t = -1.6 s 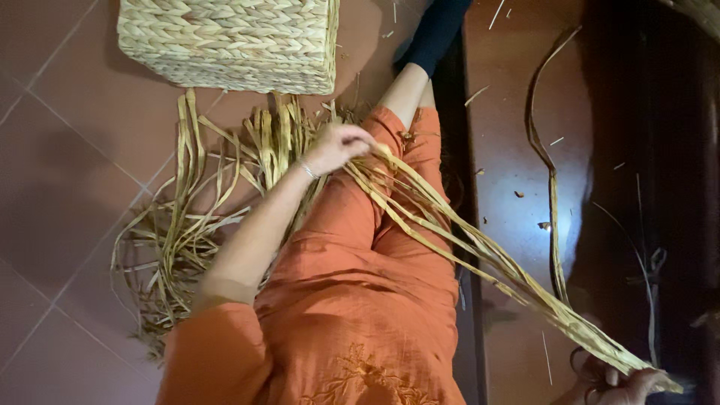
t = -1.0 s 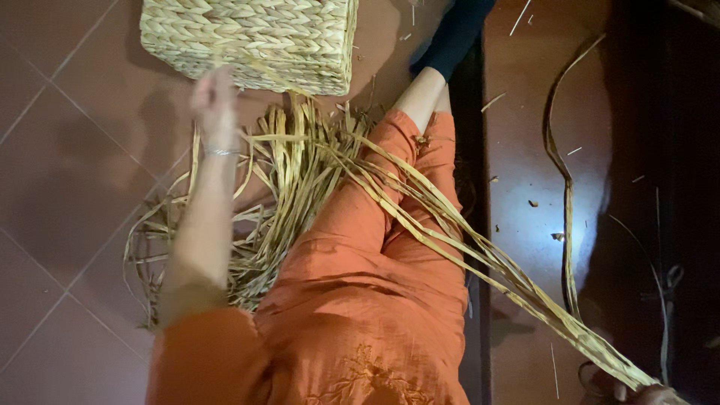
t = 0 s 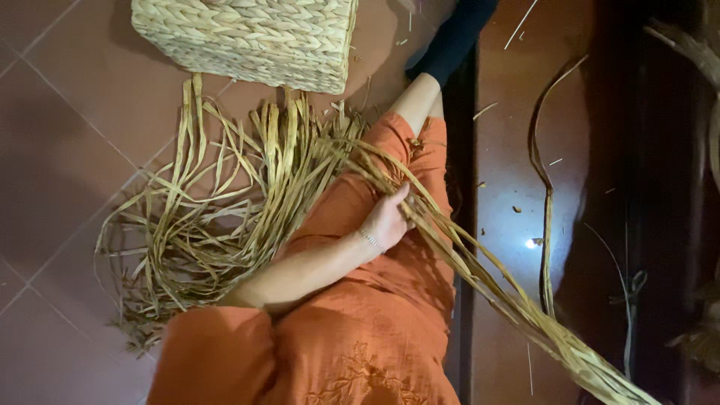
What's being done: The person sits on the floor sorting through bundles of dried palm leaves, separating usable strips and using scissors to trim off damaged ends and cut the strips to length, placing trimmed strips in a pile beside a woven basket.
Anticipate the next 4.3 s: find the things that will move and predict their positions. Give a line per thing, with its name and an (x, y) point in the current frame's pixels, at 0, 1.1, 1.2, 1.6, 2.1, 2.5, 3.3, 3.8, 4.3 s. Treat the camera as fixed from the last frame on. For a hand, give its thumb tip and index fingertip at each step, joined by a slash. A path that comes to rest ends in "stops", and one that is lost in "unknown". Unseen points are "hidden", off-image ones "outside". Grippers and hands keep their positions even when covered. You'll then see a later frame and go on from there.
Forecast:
black metal scissors: hidden (497, 269) (511, 268) (529, 277) (491, 274) (485, 256) (485, 250) (448, 269) (430, 268)
thick bundle of dried leaf strips: (472, 264) (377, 181) (387, 180) (400, 202) (417, 225) (420, 229) (418, 233) (413, 231) (395, 225)
left hand: (405, 183)/(415, 192) (411, 75)/(413, 68) (416, 87)/(419, 82) (428, 140)/(433, 140) (450, 191)/(455, 185) (458, 208)/(459, 208) (451, 200)/(460, 185) (428, 169)/(439, 182) (384, 155)/(401, 169)
right hand: (604, 358)/(594, 347) (465, 270)/(504, 233) (486, 261)/(522, 232) (513, 260)/(543, 246) (466, 273)/(494, 236) (465, 259)/(487, 231) (487, 265)/(474, 236) (479, 274)/(426, 251) (454, 263)/(411, 253)

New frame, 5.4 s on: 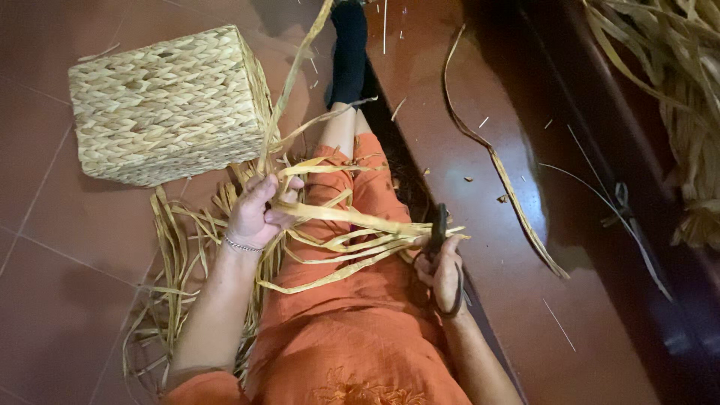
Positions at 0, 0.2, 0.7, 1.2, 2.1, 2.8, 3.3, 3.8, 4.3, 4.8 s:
black metal scissors: (436, 243) (447, 236) (405, 213) (423, 215) (381, 218) (412, 227) (405, 230) (419, 221) (433, 222) (450, 218)
thick bundle of dried leaf strips: (343, 231) (341, 233) (333, 233) (334, 234) (324, 231) (335, 224) (343, 232) (350, 231) (361, 229) (369, 231)
left hand: (268, 180)/(295, 184) (271, 187)/(298, 191) (287, 211)/(305, 209) (293, 212)/(307, 207) (301, 205)/(324, 213) (321, 218)/(330, 223) (342, 246)/(330, 246) (340, 245)/(331, 247) (360, 243)/(371, 214) (358, 250)/(369, 228)
right hand: (459, 234)/(417, 243) (466, 232)/(430, 229) (424, 204)/(388, 208) (434, 203)/(401, 216) (404, 201)/(360, 216) (433, 227)/(392, 222) (426, 225)/(383, 222) (431, 229)/(402, 224) (451, 223)/(416, 213) (467, 224)/(434, 199)

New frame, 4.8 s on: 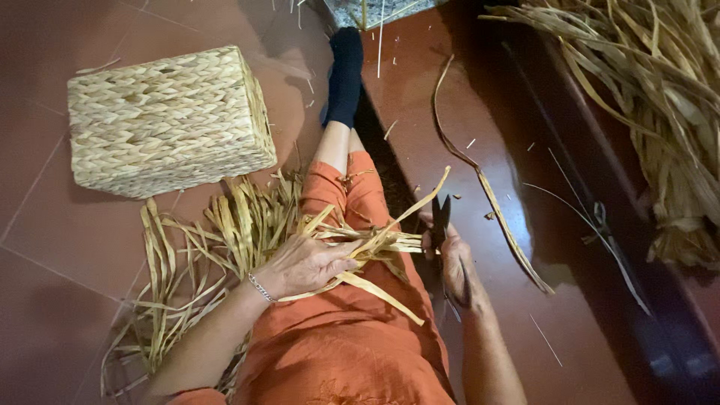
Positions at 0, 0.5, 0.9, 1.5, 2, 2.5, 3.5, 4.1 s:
black metal scissors: (440, 234) (454, 228) (476, 234) (386, 212) (362, 221) (362, 244) (536, 284) (455, 246)
thick bundle of dried leaf strips: (362, 245) (365, 245) (329, 232) (297, 224) (265, 226) (258, 222) (466, 189) (481, 189)
left hand: (351, 264)/(362, 243) (347, 258)/(360, 242) (330, 191)/(322, 156) (209, 144)/(229, 149) (122, 165)/(138, 170) (115, 172)/(129, 177) (388, 181)/(386, 175) (270, 192)/(273, 185)
right hand: (456, 240)/(424, 216) (463, 228)/(440, 230) (458, 235)/(454, 224) (375, 220)/(379, 196) (353, 230)/(359, 229) (371, 257)/(375, 239) (521, 276)/(540, 273) (449, 247)/(447, 238)

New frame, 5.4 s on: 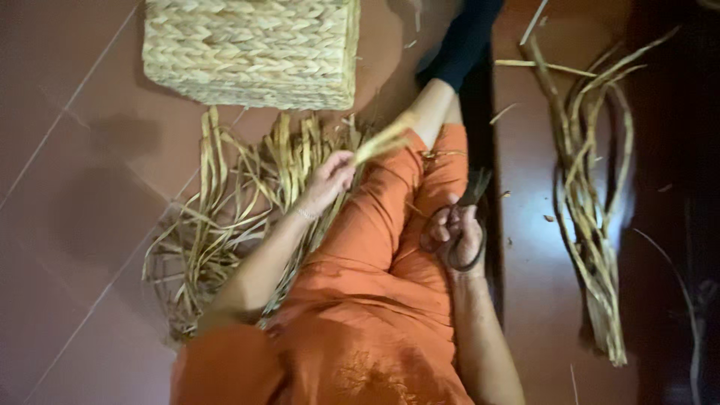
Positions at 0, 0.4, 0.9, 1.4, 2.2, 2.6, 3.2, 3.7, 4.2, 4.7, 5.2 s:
black metal scissors: (465, 207) (498, 217) (528, 237) (518, 252) (479, 254) (478, 250) (498, 247) (507, 250) (516, 244) (512, 238) (505, 248)
thin bundle of dried leaf strips: (358, 158) (423, 216) (426, 240) (448, 249) (432, 225) (433, 230) (434, 233) (440, 247) (400, 257) (399, 258) (412, 261)
left hand: (351, 171)/(356, 161) (409, 227)/(418, 217) (403, 247)/(411, 238) (453, 254)/(441, 264) (457, 228)/(449, 227) (460, 233)/(450, 234) (462, 236)/(452, 234) (469, 252)/(468, 246) (313, 131)/(315, 129) (333, 176)/(332, 174) (394, 176)/(402, 172)
right hand: (477, 207)/(452, 197) (482, 224)/(481, 205) (508, 235)/(510, 212) (483, 254)/(500, 230) (479, 268)/(468, 233) (481, 264)/(460, 242) (507, 252)/(471, 240) (485, 243)/(480, 247) (498, 236)/(493, 247) (492, 236)/(489, 247) (486, 241)/(483, 257)

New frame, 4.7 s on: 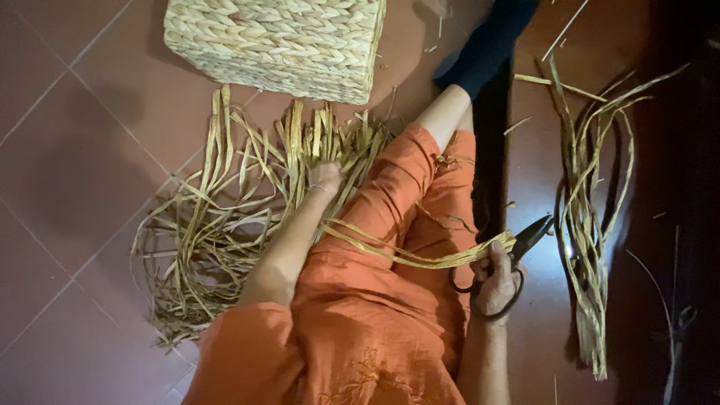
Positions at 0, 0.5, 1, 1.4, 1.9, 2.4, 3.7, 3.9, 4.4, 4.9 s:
black metal scissors: (518, 249) (509, 257) (527, 271) (523, 270) (532, 282) (494, 263) (509, 266) (510, 265) (589, 301) (596, 360)
thin bundle of dried leaf strips: (405, 258) (418, 261) (454, 261) (455, 264) (456, 236) (465, 243) (468, 247) (469, 259) (454, 255) (465, 242)
left hand: (342, 171)/(341, 169) (410, 177)/(417, 174) (445, 255)/(450, 246) (453, 263)/(458, 258) (464, 245)/(460, 242) (470, 247)/(472, 241) (470, 251)/(476, 235) (473, 266)/(487, 247) (444, 259)/(448, 238) (407, 179)/(406, 186)
right hand: (498, 245)/(494, 255) (492, 249)/(488, 264) (509, 261)/(502, 273) (498, 260)/(495, 263) (529, 285)/(515, 257) (494, 270)/(475, 269) (496, 256)/(490, 252) (492, 254)/(487, 252) (577, 286)/(559, 283) (599, 337)/(587, 340)

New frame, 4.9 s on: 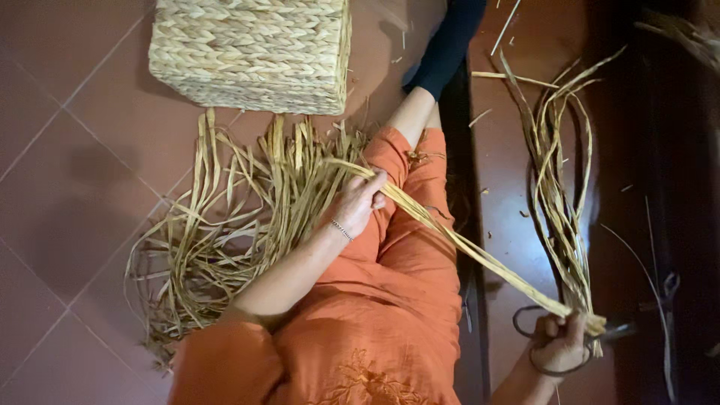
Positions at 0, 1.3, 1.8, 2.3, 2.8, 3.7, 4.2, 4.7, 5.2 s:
black metal scissors: (585, 335) (555, 333) (552, 323) (476, 254) (480, 253) (478, 249) (513, 248) (532, 246) (494, 258)
thin bundle of dried leaf strips: (444, 231) (426, 236) (407, 253) (415, 254) (417, 258) (423, 254) (407, 257) (412, 257) (388, 244)
left hand: (382, 175)/(382, 182) (360, 124)/(372, 113) (403, 163)/(399, 176) (434, 220)/(416, 231) (439, 222)/(423, 231) (435, 228)/(444, 218) (410, 216)/(416, 211) (409, 220)/(416, 216) (339, 158)/(350, 153)
right hand: (584, 312)/(574, 316) (545, 308)/(533, 323) (548, 298)/(576, 297) (470, 247)/(464, 222) (493, 263)/(463, 238) (471, 248)/(464, 233) (534, 257)/(500, 226) (546, 260)/(504, 242) (486, 251)/(491, 237)

